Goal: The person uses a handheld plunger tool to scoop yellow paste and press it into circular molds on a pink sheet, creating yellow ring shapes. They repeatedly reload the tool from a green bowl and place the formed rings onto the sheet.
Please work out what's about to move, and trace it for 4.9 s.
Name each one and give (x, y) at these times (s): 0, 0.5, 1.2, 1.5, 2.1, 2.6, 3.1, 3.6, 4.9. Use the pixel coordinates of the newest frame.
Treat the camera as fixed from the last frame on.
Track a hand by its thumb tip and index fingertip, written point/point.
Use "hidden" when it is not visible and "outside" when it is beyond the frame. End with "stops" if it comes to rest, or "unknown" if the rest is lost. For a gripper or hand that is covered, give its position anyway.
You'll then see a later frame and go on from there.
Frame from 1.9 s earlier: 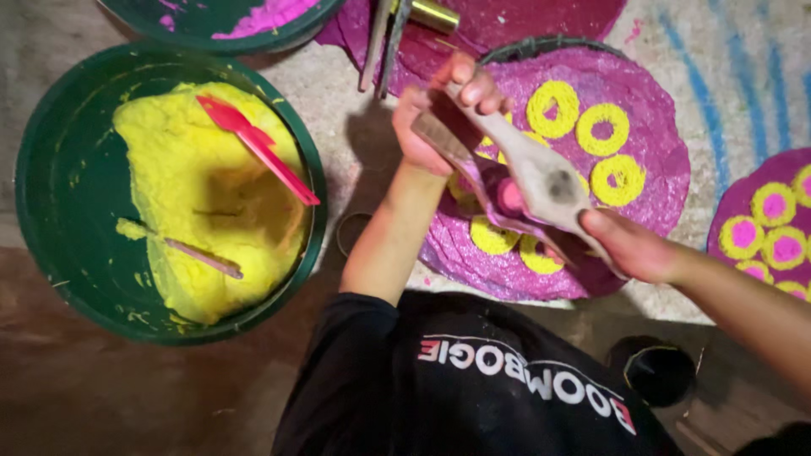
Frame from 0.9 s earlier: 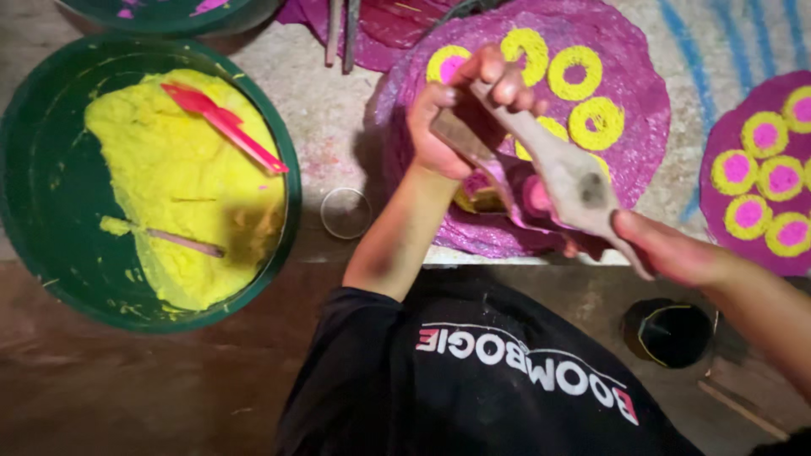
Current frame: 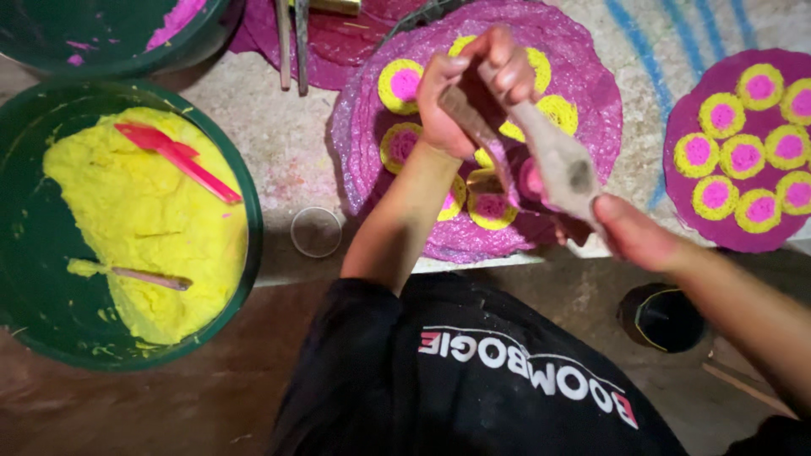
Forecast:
wooden plunger press with pink paste: (547, 170) (535, 139) (592, 155) (586, 149) (619, 114) (586, 101) (587, 56) (573, 40) outside
left hand: (460, 61)/(488, 66) (451, 35)/(474, 44) (498, 24)/(541, 39) (519, 41)/(532, 63) outside/(560, 0) outside/(524, 9) outside outside (273, 129)/(294, 110)
right hand: (601, 196)/(560, 223) (579, 165)/(558, 177) (654, 182)/(611, 215) (628, 188)/(609, 204) (663, 150)/(628, 194) (630, 124)/(616, 160) (635, 82)/(620, 116) (615, 66)/(610, 88) outside

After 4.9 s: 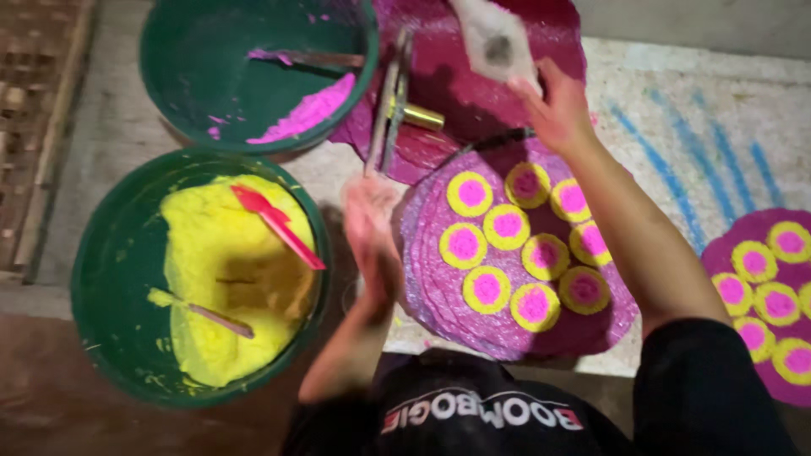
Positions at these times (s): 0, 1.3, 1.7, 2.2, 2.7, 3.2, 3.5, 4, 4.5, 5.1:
wooden plunger press with pink paste: (492, 43) (479, 80) stops
wooden plunger press with yellow paste: (393, 109) (393, 109) (393, 109) (393, 109) (393, 109) (393, 109) (393, 109) (393, 109) (483, 170) (494, 373)
white plastic ring mold: (346, 294) (346, 294) (346, 294) (346, 294) (346, 294) (346, 294) (346, 294) (390, 323) (471, 307) (531, 331)
pink sheet with yellow and pink paste rounds: (526, 243) (553, 242) (520, 234) (702, 209) (754, 213) (732, 199) stops
left hand: (360, 192)/(377, 183) (470, 235)/(464, 220) (450, 208)/(454, 203) (698, 166)/(690, 162) (743, 166)/(737, 149) (450, 305)/(439, 294) (375, 345)/(348, 342) (380, 343)/(372, 348) (448, 319)/(441, 311) (508, 355)/(507, 307)
right hand: (515, 84)/(524, 81) (658, 254)/(669, 251) (677, 240)/(672, 240) outside outside (724, 305)/(719, 291) (600, 282)/(592, 273) (396, 164)/(401, 161) (516, 188)/(496, 171) (570, 400)/(549, 352)

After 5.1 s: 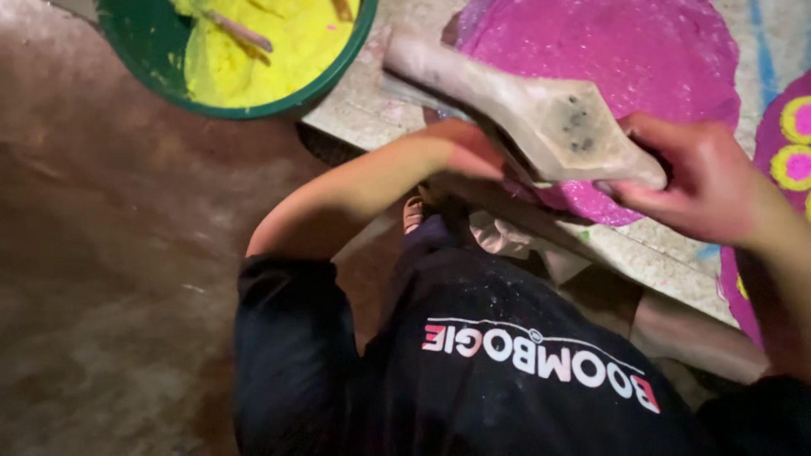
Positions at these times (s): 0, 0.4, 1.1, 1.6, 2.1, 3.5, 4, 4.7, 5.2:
wooden plunger press with yellow paste: (547, 129) (502, 255) (339, 195) (375, 131) (342, 116) (195, 120) (301, 117) (326, 109) (257, 88)
white plastic ring mold: (568, 173) (616, 200) stops
wooden spatula with yellow paste: (226, 23) (226, 23) (226, 23) hidden hidden (341, 145) (396, 117) (390, 130) (356, 82)
left hand: (542, 166)/(568, 107) (489, 258)/(524, 232) (242, 243)/(297, 210) (369, 196)/(367, 163) (341, 174)/(332, 134) (199, 128)/(131, 102) (314, 145)/(256, 83) (346, 141)/(310, 76) (283, 97)/(229, 45)
right hand: (613, 197)/(609, 146) (576, 291)/(561, 204) (549, 125)/(512, 119) (458, 138)/(414, 185) (458, 126)/(387, 110) (378, 148)/(347, 144) (476, 122)/(456, 118) (502, 145)/(481, 126) (466, 129)/(443, 87)

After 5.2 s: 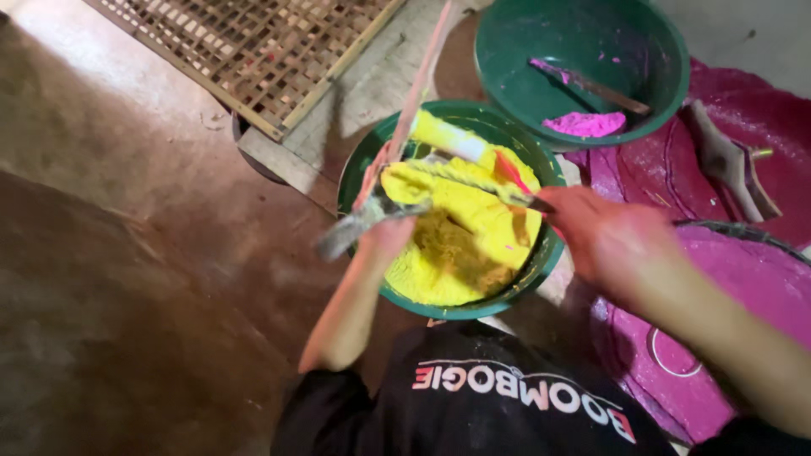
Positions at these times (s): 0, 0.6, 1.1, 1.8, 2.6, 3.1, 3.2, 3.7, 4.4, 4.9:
wooden plunger press with yellow paste: (398, 180) (424, 166) (447, 198) (437, 218) (398, 164) (381, 181) (375, 178) (362, 141) (614, 256) (664, 348)
wooden spatula with yellow paste: (488, 187) (477, 200) (481, 213) (503, 227) (457, 190) (492, 118) (493, 119) (452, 166) (384, 173) (384, 173)
left hand: (423, 188)/(405, 149) (436, 171)/(423, 138) (452, 215)/(443, 161) (453, 246)/(453, 201) (413, 186)/(389, 144) (371, 228)/(377, 208) (368, 230)/(377, 199) (389, 189)/(386, 162) (555, 298)/(581, 250) (635, 376)/(655, 360)
right hand: (558, 236)/(548, 205) (498, 225)/(492, 196) (510, 230)/(496, 218) (475, 248)/(475, 237) (473, 219)/(466, 196) (542, 137)/(523, 103) (537, 143)/(517, 109) (470, 183)/(460, 161) (779, 247)/(760, 163) (716, 384)/(755, 351)

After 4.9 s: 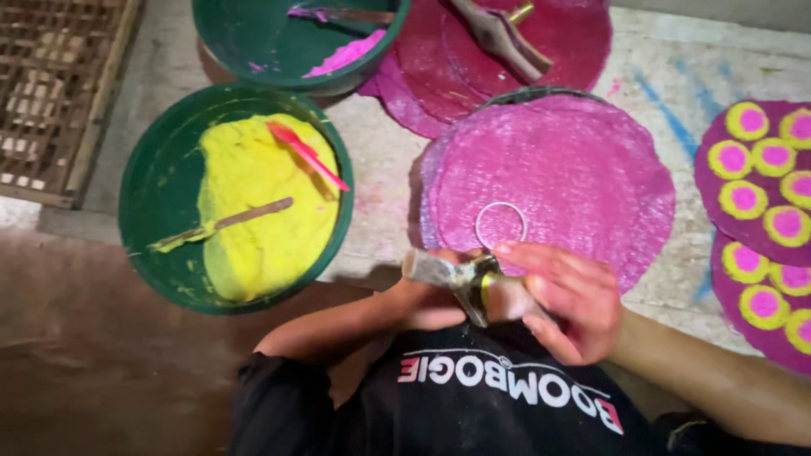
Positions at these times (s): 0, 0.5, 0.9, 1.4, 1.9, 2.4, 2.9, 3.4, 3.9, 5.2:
wooden plunger press with yellow paste: (488, 289) (580, 186) (572, 189) (523, 222) (533, 197) (494, 190) (495, 175) (537, 202) (670, 243) (650, 242)
white plastic ring mold: (501, 227) (467, 210) (457, 205) (462, 193) (462, 193) (462, 193) (462, 193) (462, 193) (471, 204) (488, 208)
left hand: (490, 315)/(501, 290) (473, 190)/(464, 155) (449, 194)/(432, 182) (419, 157)/(461, 109) (431, 126)/(453, 110) (398, 118)/(416, 116) (406, 96)/(430, 95) (437, 121)/(480, 114) (471, 246)/(476, 174) (475, 243)/(482, 234)
right hand: (524, 314)/(530, 278) (598, 288)/(558, 221) (599, 277)/(557, 224) (603, 259)/(568, 266) (605, 217)/(589, 252) (551, 213)/(537, 253) (543, 202)/(532, 216) (600, 225)/(588, 245) (715, 304)/(621, 277) (679, 310)/(603, 268)

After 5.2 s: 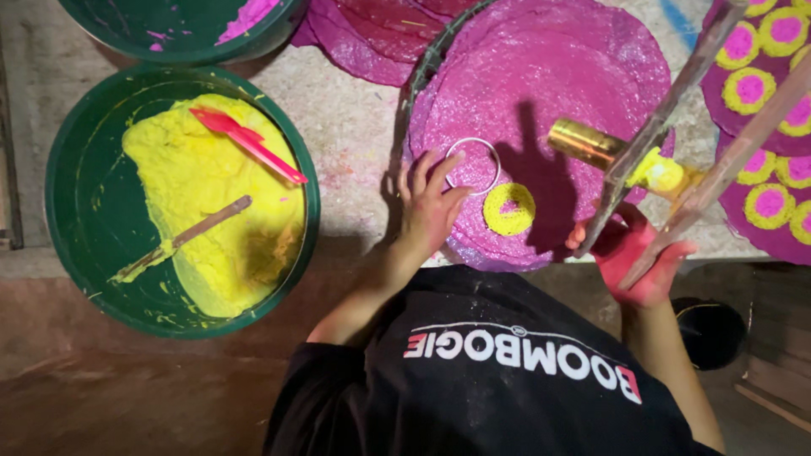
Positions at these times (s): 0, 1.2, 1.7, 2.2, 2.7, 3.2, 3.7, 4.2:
wooden plunger press with yellow paste: (661, 175) (508, 137) (485, 136) (616, 119) (686, 171) (704, 183) (687, 175) (550, 167)
white plastic ring mold: (471, 166) (468, 162) (469, 164) (470, 165) (491, 127) (493, 132) (495, 163) (493, 165)
round tray stacked with pink sheets: (542, 132) (542, 132) (542, 132) (542, 132) (542, 132) (552, 147) (543, 139) (543, 139)
left hand: (464, 204)/(469, 194) (405, 66)/(418, 75) (380, 57)/(395, 68) (474, 165)/(475, 99) (480, 169)/(482, 85) (434, 157)/(409, 126) (480, 192)/(485, 185) (444, 102)/(492, 73)
right hand: (699, 250)/(609, 209) (550, 150)/(564, 187) (521, 159)/(525, 187) (668, 154)/(628, 186) (731, 233)/(639, 222) (738, 250)/(652, 226) (724, 240)/(633, 217) (597, 191)/(569, 220)

